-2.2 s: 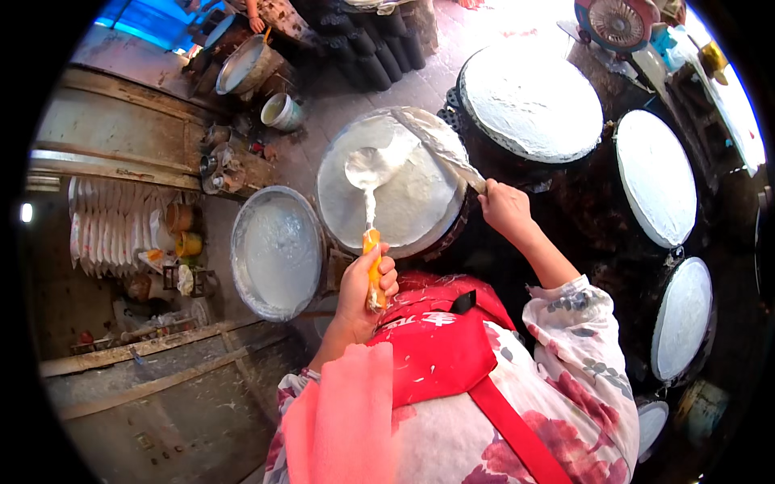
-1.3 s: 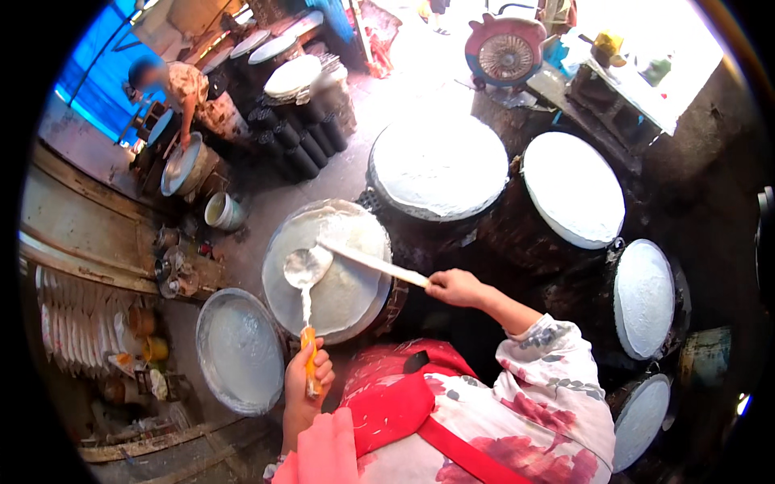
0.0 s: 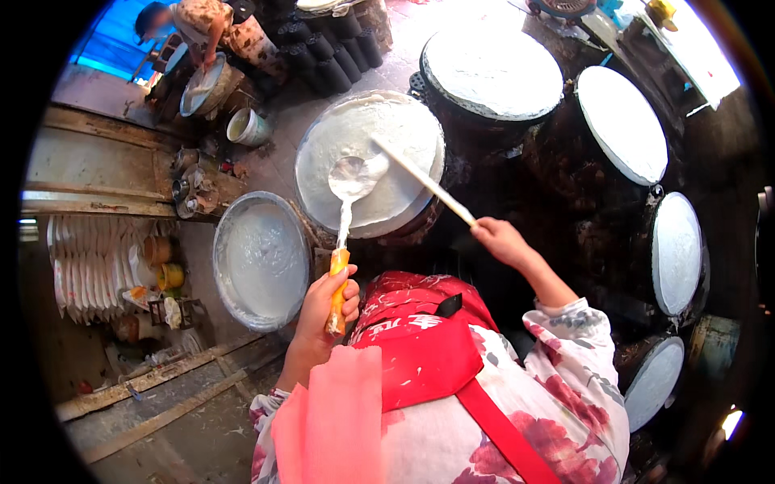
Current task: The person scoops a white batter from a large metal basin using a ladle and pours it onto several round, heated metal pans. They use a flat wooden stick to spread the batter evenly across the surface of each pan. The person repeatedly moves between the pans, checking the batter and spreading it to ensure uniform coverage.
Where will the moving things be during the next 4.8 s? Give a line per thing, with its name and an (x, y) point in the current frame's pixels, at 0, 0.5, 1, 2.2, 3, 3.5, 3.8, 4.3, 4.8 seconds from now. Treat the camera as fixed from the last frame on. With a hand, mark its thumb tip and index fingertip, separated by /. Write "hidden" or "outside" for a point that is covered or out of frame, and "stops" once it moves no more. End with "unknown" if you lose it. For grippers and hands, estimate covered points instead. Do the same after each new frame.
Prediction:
metal ladle with orange handle: (344, 230) (341, 241) (288, 255) (262, 273) (268, 272) (268, 285) (269, 285) (307, 255) (465, 196)
flat wooden spreading stick: (425, 180) (402, 224) (329, 182) (406, 142) (451, 192) (430, 193) (411, 199) (440, 232) (580, 139)
left hand: (341, 270)/(354, 269) (338, 276)/(353, 273) (278, 293)/(297, 283) (266, 305)/(275, 297) (273, 300)/(284, 294) (278, 309)/(288, 304) (298, 313)/(298, 311) (299, 291)/(321, 280) (433, 240)/(451, 235)
right hand: (475, 230)/(476, 230) (436, 268)/(428, 276) (406, 259)/(407, 246) (446, 184)/(457, 182) (472, 249)/(481, 247) (450, 252)/(451, 254) (451, 264)/(450, 263) (456, 290)/(467, 279) (584, 217)/(587, 218)

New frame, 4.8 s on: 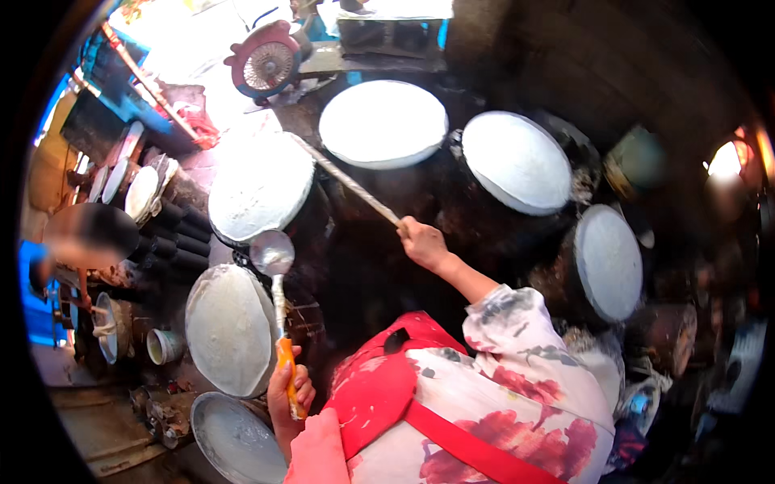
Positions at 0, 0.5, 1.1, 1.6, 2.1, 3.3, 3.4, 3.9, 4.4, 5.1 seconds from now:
metal ladle with orange handle: (281, 317) (305, 217) (335, 140) (331, 166) (312, 157) (268, 242) (269, 245) (256, 256) (221, 308) (205, 330)
flat wooden spreading stick: (348, 181) (396, 158) (369, 118) (368, 147) (361, 110) (354, 105) (350, 110) (361, 149) (311, 229) (248, 226)
left hand: (283, 363)/(295, 349) (312, 257)/(319, 247) (353, 160)/(346, 160) (351, 184)/(348, 185) (306, 178)/(323, 166) (276, 275)/(285, 259) (276, 278)/(286, 262) (261, 287)/(272, 269) (234, 333)/(240, 313) (215, 352)/(222, 340)
right hand: (402, 233)/(407, 231) (414, 178)/(421, 186) (397, 146)/(405, 152) (410, 170)/(418, 170) (401, 150)/(404, 158) (385, 123)/(393, 126) (384, 128)/(393, 132) (405, 157)/(415, 160) (373, 231)/(379, 228) (284, 244)/(301, 248)

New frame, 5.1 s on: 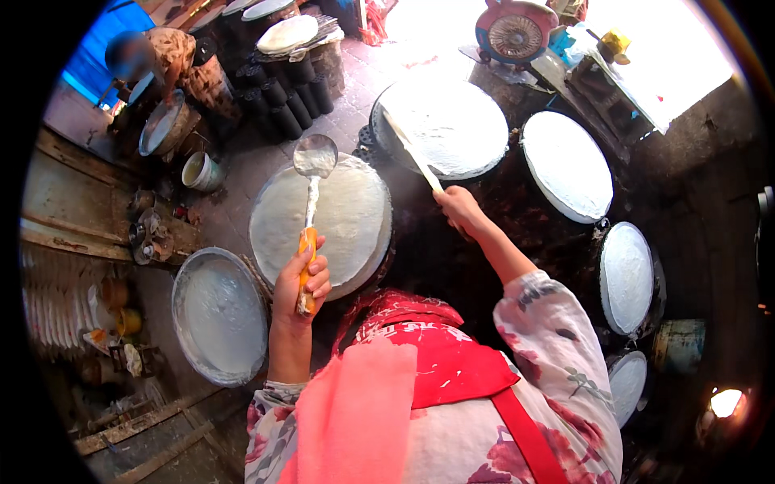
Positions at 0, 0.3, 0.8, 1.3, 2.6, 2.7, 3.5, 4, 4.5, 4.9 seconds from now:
metal ladle with orange handle: (310, 218) (269, 234) (274, 249) (341, 192) (529, 396) (528, 399) (259, 368) (233, 315) (258, 357) (172, 398)
flat wooden spreading stick: (412, 151) (393, 108) (352, 89) (638, 124) outside outside (413, 349) (395, 349) (368, 347) (331, 337)
large thin round pancake: (441, 127) (441, 127) (439, 128) (567, 117) outside outside hidden hidden hidden hidden
left hand: (305, 247)/(321, 239) (271, 269)/(284, 257) (277, 287)/(288, 274) (332, 233)/(347, 223) (505, 397)/(504, 400) (503, 403)/(503, 404) (273, 397)/(280, 386) (246, 337)/(239, 337) (258, 367)/(265, 368) (178, 414)/(185, 416)
right hand: (434, 194)/(444, 209) (410, 163)/(424, 163) (399, 127)/(403, 125) (595, 139)/(596, 147) outside outside (459, 379)/(470, 380) (439, 380)/(448, 378) (411, 376)/(423, 376) (384, 359)/(396, 355)

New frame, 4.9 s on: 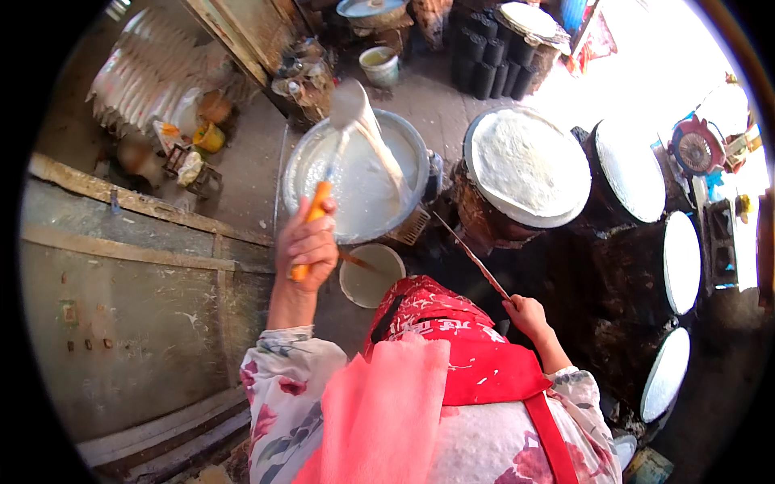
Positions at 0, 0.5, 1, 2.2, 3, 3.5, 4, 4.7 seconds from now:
metal ladle with orange handle: (328, 175) (279, 186) (314, 135) (650, 190) (618, 142) (611, 140) (595, 141) (598, 152)
flat wooden spreading stick: (472, 257) (460, 253) (507, 225) (656, 216) (658, 193) (637, 168) (640, 182) (628, 171)
left hand: (305, 200)/(327, 203) (280, 197)/(291, 200) (309, 150)/(324, 152) (644, 208)/(643, 193) (611, 167)/(612, 144) (606, 165)/(601, 144) (596, 170)/(586, 152) (600, 175)/(594, 176)
right hand: (506, 303)/(512, 308) (496, 302)/(502, 305) (522, 293)/(524, 300) (641, 245)/(639, 242) (647, 221)/(644, 219) (637, 209)/(636, 207) (646, 207)/(645, 206) (643, 216)/(643, 215)

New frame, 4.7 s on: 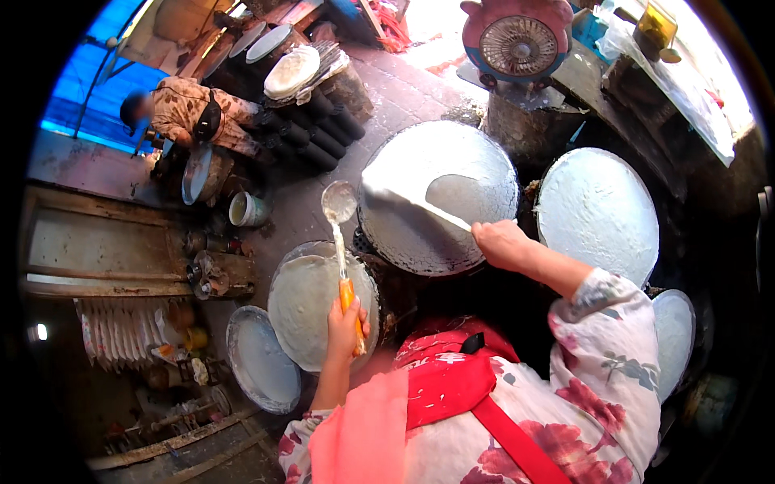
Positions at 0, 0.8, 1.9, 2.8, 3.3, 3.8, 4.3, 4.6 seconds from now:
metal ladle with orange handle: (343, 266) (336, 286) (360, 289) (309, 315) (332, 301) (351, 284) (354, 292) (349, 295)
flat wooden spreading stick: (424, 207) (411, 197) (456, 258) (415, 268) (455, 266) (471, 247) (473, 243) (491, 155)
left hand: (355, 298)/(357, 298) (350, 321)/(352, 315) (362, 339)/(350, 315) (316, 351)/(322, 338) (332, 334)/(343, 323) (348, 320)/(358, 308) (354, 331)/(362, 319) (353, 333)/(361, 322)
right hand: (486, 239)/(486, 237) (483, 211)/(484, 211) (508, 303)/(511, 298) (429, 322)/(434, 323) (475, 321)/(476, 326) (494, 308)/(497, 310) (505, 290)/(511, 293) (516, 206)/(515, 208)

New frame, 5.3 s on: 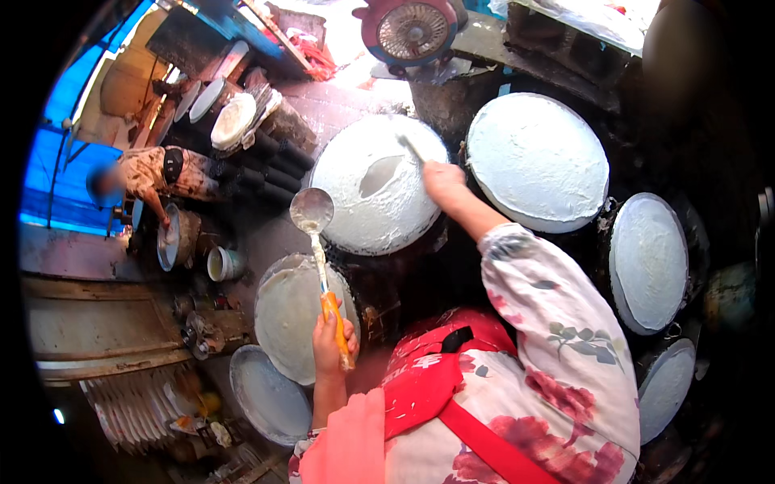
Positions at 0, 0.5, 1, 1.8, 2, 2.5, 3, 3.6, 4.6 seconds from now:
metal ladle with orange handle: (322, 276) (324, 283) (327, 282) (329, 253) (326, 259) (305, 279) (281, 263) (284, 291) (387, 320)
flat wooden spreading stick: (408, 145) (391, 191) (412, 141) (408, 206) (406, 208) (330, 216) (382, 205) (411, 165) (518, 318)
left hand: (327, 313)/(338, 302) (326, 317)/(338, 307) (329, 315)/(342, 306) (341, 283)/(341, 284) (334, 285)/(336, 286) (310, 308)/(325, 297) (280, 301)/(296, 281) (288, 323)/(302, 305) (356, 340)/(385, 343)
right hand: (433, 173)/(436, 180) (448, 210)/(447, 208) (452, 173)/(454, 174) (449, 256)/(453, 257) (435, 240)/(439, 244) (383, 273)/(390, 272) (435, 236)/(439, 237) (441, 217)/(445, 218) (510, 388)/(517, 389)

